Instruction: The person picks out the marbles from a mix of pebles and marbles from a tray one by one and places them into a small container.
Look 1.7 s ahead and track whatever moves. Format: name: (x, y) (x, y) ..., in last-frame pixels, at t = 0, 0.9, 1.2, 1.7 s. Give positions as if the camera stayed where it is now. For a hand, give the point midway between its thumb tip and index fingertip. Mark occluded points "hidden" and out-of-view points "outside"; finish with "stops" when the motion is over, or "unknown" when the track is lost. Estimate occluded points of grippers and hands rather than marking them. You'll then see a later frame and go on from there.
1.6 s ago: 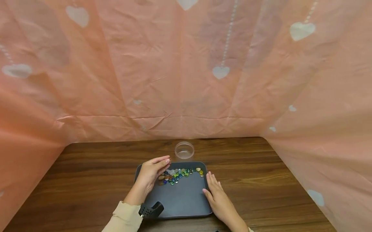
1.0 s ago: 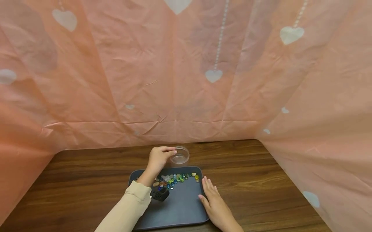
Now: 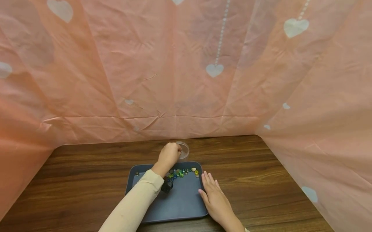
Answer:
left hand: (185, 152) (178, 152) (170, 157) (163, 168)

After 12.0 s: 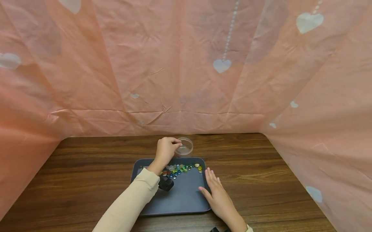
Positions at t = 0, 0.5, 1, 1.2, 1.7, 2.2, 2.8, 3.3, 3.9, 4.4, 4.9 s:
teal glass marble: hidden hidden hidden hidden (174, 177) (174, 177) (174, 177) (174, 177) (170, 162) (177, 146) (182, 147)
left hand: (185, 144) (186, 146) (184, 145) (183, 147) (180, 161) (180, 172) (181, 176) (180, 178) (174, 160) (180, 147) (186, 148)

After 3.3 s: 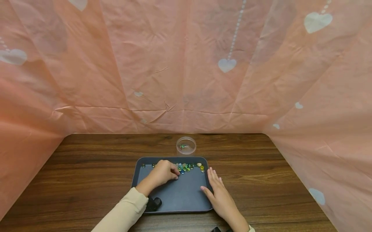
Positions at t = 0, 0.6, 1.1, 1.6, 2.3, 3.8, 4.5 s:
teal glass marble: (177, 176) (173, 161) (179, 145) (185, 146) (183, 146) hidden hidden
left hand: (182, 177) (176, 159) (183, 146) (189, 147) (187, 146) (176, 169) (177, 172)

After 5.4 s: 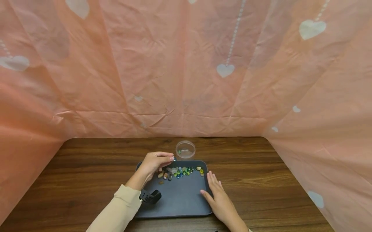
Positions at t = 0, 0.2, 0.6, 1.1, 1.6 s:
blue-green glass marble: (175, 159) (175, 157) (181, 149) (185, 149) hidden
left hand: (177, 157) (178, 154) (185, 147) (189, 150) unknown

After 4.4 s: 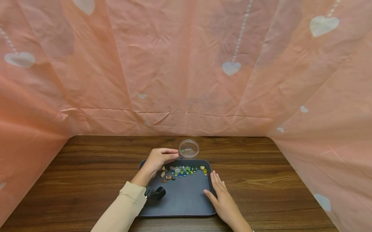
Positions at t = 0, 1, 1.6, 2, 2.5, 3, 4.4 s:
dark green glass marble: (178, 153) (186, 147) (187, 149) hidden hidden hidden hidden
left hand: (182, 154) (191, 147) (191, 149) (189, 149) (183, 160) (178, 166) (178, 166)

